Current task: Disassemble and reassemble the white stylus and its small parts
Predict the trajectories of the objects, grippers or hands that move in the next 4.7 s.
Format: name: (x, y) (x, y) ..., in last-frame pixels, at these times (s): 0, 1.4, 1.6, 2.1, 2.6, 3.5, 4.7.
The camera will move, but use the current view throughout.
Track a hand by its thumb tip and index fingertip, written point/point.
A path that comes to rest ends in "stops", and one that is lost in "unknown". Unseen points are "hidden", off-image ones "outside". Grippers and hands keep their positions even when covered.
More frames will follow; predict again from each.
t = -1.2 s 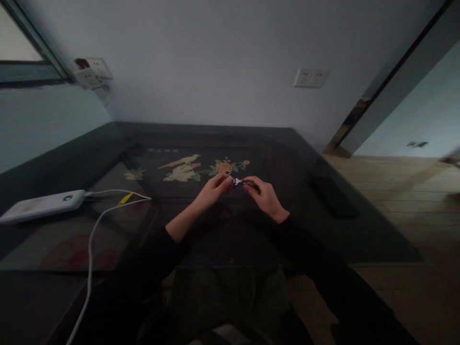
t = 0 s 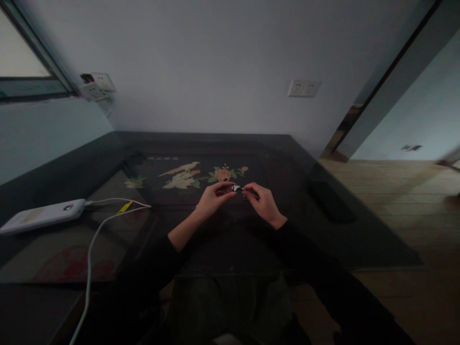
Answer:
white stylus: (234, 188) (220, 187) (219, 186) (220, 186) (220, 186) (219, 187) (212, 193)
razor-like tool with black head and white handle: (248, 191) (270, 180) (271, 185) (271, 193) (264, 193) (261, 190) hidden
left hand: (236, 195)/(235, 186) (218, 188)/(221, 186) (219, 189)/(223, 187) (221, 192)/(225, 190) (222, 193)/(226, 192) (222, 193)/(226, 193) (229, 198)/(233, 198)
right hand: (243, 192)/(242, 193) (267, 180)/(265, 180) (270, 184)/(268, 182) (269, 191)/(268, 191) (262, 192)/(263, 190) (260, 192)/(262, 191) (245, 202)/(244, 191)

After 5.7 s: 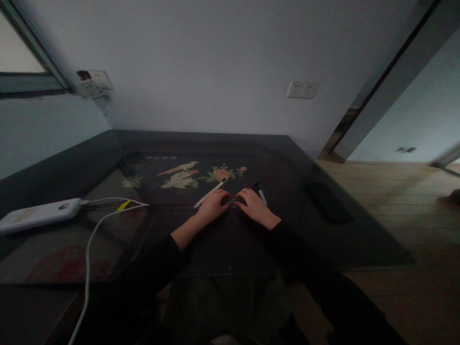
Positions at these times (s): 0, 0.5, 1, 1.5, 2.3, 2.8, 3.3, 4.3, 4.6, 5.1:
left hand: (229, 203)/(232, 200) (229, 203)/(232, 201) (229, 203)/(232, 201) (230, 201)/(234, 196) (235, 196)/(231, 193) (239, 204)/(237, 198) (231, 198)/(235, 196) stops
right hand: (235, 203)/(234, 200) (235, 202)/(235, 200) (235, 201)/(234, 201) (237, 194)/(237, 196) (239, 188)/(238, 186) (236, 193)/(238, 195) (237, 196)/(238, 198) (239, 196)/(239, 197) (238, 198)/(239, 200) (236, 201)/(238, 202)

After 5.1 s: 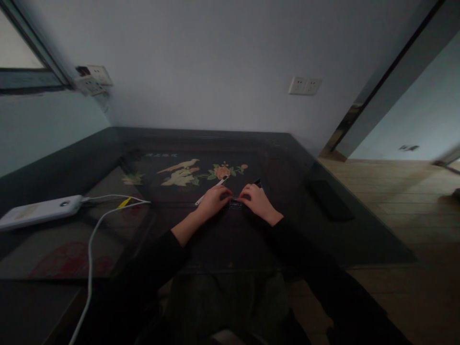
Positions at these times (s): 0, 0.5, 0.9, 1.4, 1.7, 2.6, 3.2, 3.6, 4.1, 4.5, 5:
small clear plastic case: (235, 202) (235, 202) (235, 202) (236, 201) (238, 197) (234, 194) (234, 195) (233, 196) (239, 192) (246, 187) (278, 189)
left hand: (231, 197)/(233, 197) (232, 198)/(234, 196) (231, 200)/(233, 197) (231, 200)/(233, 196) (232, 194)/(233, 187) (235, 195)/(237, 191) (238, 197)/(236, 190) (238, 197)/(235, 191) (223, 186)/(225, 182) (211, 188)/(210, 187) (212, 192)/(208, 193)
right hand: (237, 199)/(239, 200) (237, 201)/(238, 202) (236, 201)/(238, 199) (234, 211)/(236, 197) (233, 204)/(237, 193) (231, 204)/(234, 190) (230, 204)/(232, 189) (230, 205)/(230, 190) (237, 199)/(238, 186) (244, 193)/(244, 179) (277, 193)/(277, 185)

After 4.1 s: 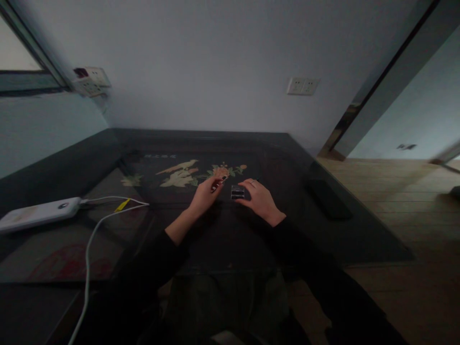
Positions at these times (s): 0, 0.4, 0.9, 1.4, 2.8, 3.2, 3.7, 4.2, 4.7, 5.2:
white stylus: (213, 188) (212, 189) (213, 189) (216, 193) (244, 194) (243, 194) (243, 196) (243, 196) (241, 186) (241, 186)
small clear plastic case: (238, 193) (245, 187) (276, 189) (275, 191) (278, 191) (278, 191) (278, 191) (276, 190) (274, 189) (271, 190)
left hand: (222, 186)/(224, 183) (210, 189)/(209, 187) (211, 192)/(207, 194) (217, 194)/(213, 197) (247, 197)/(248, 195) (245, 196)/(246, 195) (244, 195)/(244, 193) (244, 192)/(244, 193) (260, 208)/(261, 195) (260, 207)/(262, 197)
right hand: (236, 199)/(236, 186) (243, 193)/(243, 179) (276, 193)/(275, 185) (274, 197)/(274, 187) (257, 193)/(256, 189) (256, 191)/(255, 189) (255, 189)/(255, 188) (261, 183)/(263, 180) (268, 198)/(268, 188) (266, 198)/(265, 187)

